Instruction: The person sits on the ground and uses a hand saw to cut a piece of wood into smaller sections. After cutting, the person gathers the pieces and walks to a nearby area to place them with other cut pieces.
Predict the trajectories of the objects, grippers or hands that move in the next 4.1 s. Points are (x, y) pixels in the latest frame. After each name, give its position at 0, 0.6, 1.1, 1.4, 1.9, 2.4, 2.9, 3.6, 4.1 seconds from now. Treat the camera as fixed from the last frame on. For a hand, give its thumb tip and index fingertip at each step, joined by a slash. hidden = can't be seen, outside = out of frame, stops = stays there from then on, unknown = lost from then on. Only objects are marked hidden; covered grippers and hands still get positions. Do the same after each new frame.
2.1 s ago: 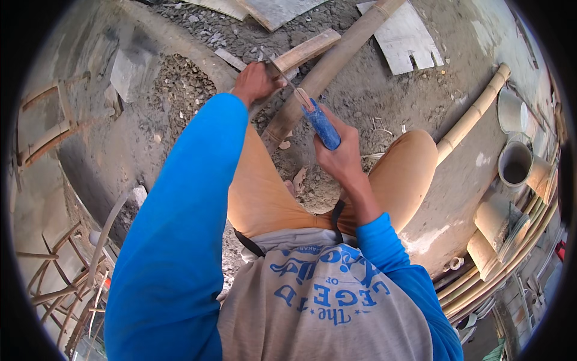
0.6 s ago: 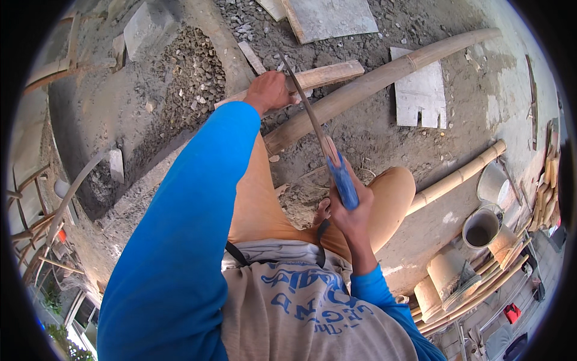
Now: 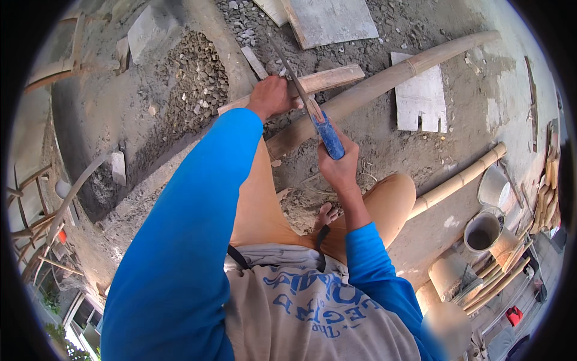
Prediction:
hand saw with blue handle: (312, 106) (311, 117) (309, 123) (310, 128) (309, 128) (309, 127) (309, 137) (321, 158) (319, 158)
right hand: (322, 144)/(327, 118) (318, 163)/(325, 136) (315, 164)/(322, 136) (317, 174)/(325, 146) (315, 175)/(323, 149) (312, 166)/(320, 139) (312, 181)/(324, 152) (322, 195)/(331, 168) (320, 195)/(328, 165)

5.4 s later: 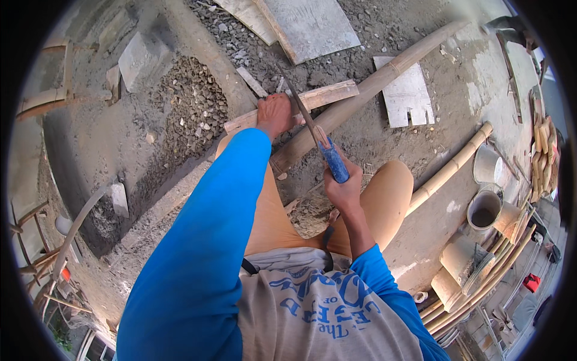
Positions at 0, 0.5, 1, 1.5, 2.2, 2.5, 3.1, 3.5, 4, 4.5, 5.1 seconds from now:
hand saw with blue handle: (319, 134) (314, 144) (307, 144) (317, 142) (317, 137) (320, 137) (316, 145) (315, 143) (316, 142) (329, 177) (330, 191)
left hand: (300, 120)/(282, 105) (292, 120)/(274, 107) (287, 125)/(274, 105) (278, 101)/(276, 107) (274, 97)/(275, 106) (278, 94)/(276, 103) (278, 105)/(278, 113) (278, 101)/(276, 106) (280, 101)/(277, 108) (280, 103)/(278, 108) (279, 107)/(277, 112)
right hand: (332, 167)/(332, 143) (313, 182)/(319, 155) (317, 182)/(323, 152) (324, 177)/(328, 150) (326, 171)/(327, 146) (329, 173)/(329, 147) (324, 180)/(329, 153) (320, 177)/(328, 151) (325, 180)/(331, 153) (334, 212)/(343, 185) (331, 228)/(341, 201)

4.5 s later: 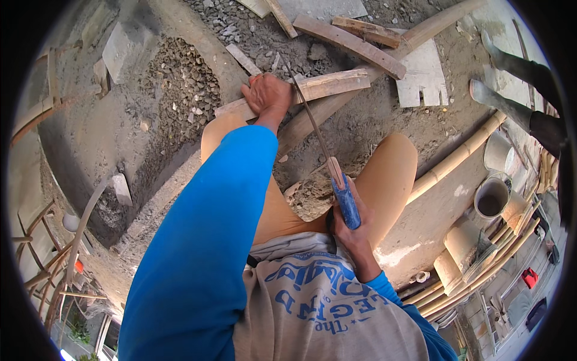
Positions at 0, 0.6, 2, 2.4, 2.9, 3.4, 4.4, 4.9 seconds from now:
hand saw with blue handle: (333, 166) (333, 182) (411, 101) (411, 95) (393, 86) (401, 93) (427, 110) (426, 109)
long pale wooden plank: (292, 92) (290, 92) (337, 108) (337, 108) (337, 108) (337, 108) (281, 78) (279, 73)
left hand: (278, 81)/(277, 86) (278, 85)/(276, 90) (389, 131)/(385, 121) (423, 259)/(424, 249) (403, 262)/(406, 253) (396, 276)/(400, 267) (275, 104)/(258, 73) (272, 98)/(267, 73)
right hand: (338, 204)/(348, 177) (334, 222)/(345, 193) (406, 133)/(419, 115) (405, 129)/(415, 109) (393, 123)/(406, 102) (405, 131)/(417, 111) (420, 139)/(433, 123) (419, 141)/(432, 124)

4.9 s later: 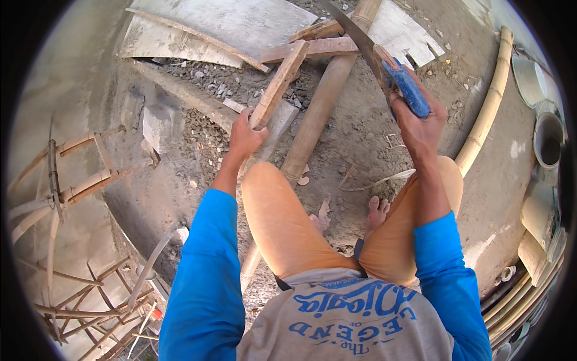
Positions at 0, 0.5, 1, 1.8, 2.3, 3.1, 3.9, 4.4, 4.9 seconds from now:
hand saw with blue handle: (380, 59) (377, 57) (376, 56) (367, 60) (355, 61) (328, 84) (295, 118) (304, 135) (311, 144)
long pale wooden plank: (264, 106) (253, 116) (247, 119) (248, 103) (258, 109) (269, 102) (268, 113) (270, 112) (271, 116)
left hand: (265, 129)/(255, 111) (248, 135)/(254, 119) (231, 121)/(259, 119) (253, 114)/(239, 105) (271, 120)/(245, 114) (280, 113)/(260, 111) (252, 115)/(249, 119) (261, 118)/(261, 119) (265, 121)/(267, 121)
right hand: (396, 96)/(402, 70) (393, 95)/(397, 68) (392, 93)/(397, 66) (383, 96)/(389, 70) (374, 99)/(378, 73) (353, 119)/(353, 89) (323, 146)/(316, 118) (329, 167)/(320, 136) (334, 174)/(323, 140)

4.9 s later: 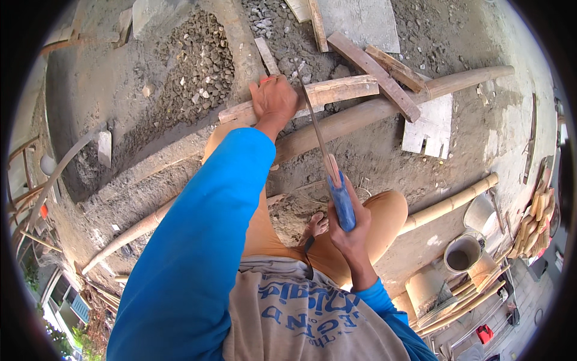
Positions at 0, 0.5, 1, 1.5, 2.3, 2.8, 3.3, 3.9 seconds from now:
hand saw with blue handle: (331, 165) (327, 160) (326, 169) (322, 166) (330, 197) (331, 210) (326, 200) (323, 178)
left hand: (284, 92)/(283, 92) (286, 89)/(285, 91) (288, 89)/(286, 93) (287, 87)/(284, 90) (288, 86)/(282, 91) (288, 85)/(282, 94) (288, 93)/(283, 99) (289, 78)/(283, 85)
right hand: (333, 204)/(345, 172) (327, 199)/(340, 170) (323, 202)/(336, 176) (321, 203)/(334, 175) (324, 239)/(340, 212) (325, 246)/(344, 219) (315, 238)/(334, 212) (320, 220)/(335, 192)

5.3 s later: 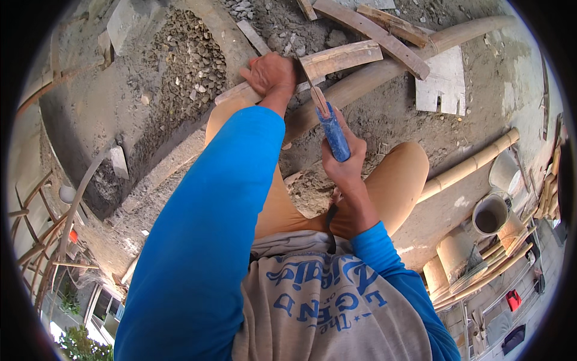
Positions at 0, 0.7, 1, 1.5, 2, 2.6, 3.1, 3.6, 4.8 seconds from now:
hand saw with blue handle: (317, 97) (315, 101) (315, 106) (324, 110) (326, 110) (349, 176) (331, 122) (313, 82) (351, 164)
left hand: (271, 61)/(267, 67) (272, 61)/(266, 66) (287, 64)/(285, 72) (283, 57)/(277, 63) (270, 52)/(259, 66) (280, 54)/(277, 62) (282, 54)/(279, 62) (253, 65)/(244, 71) (281, 54)/(277, 60)
right hand: (327, 139)/(336, 107) (325, 138)/(333, 105) (320, 149)/(333, 115) (329, 149)/(342, 120) (333, 162)/(340, 128) (347, 209)/(360, 178) (339, 166)/(349, 134) (332, 136)/(335, 104) (351, 202)/(366, 172)

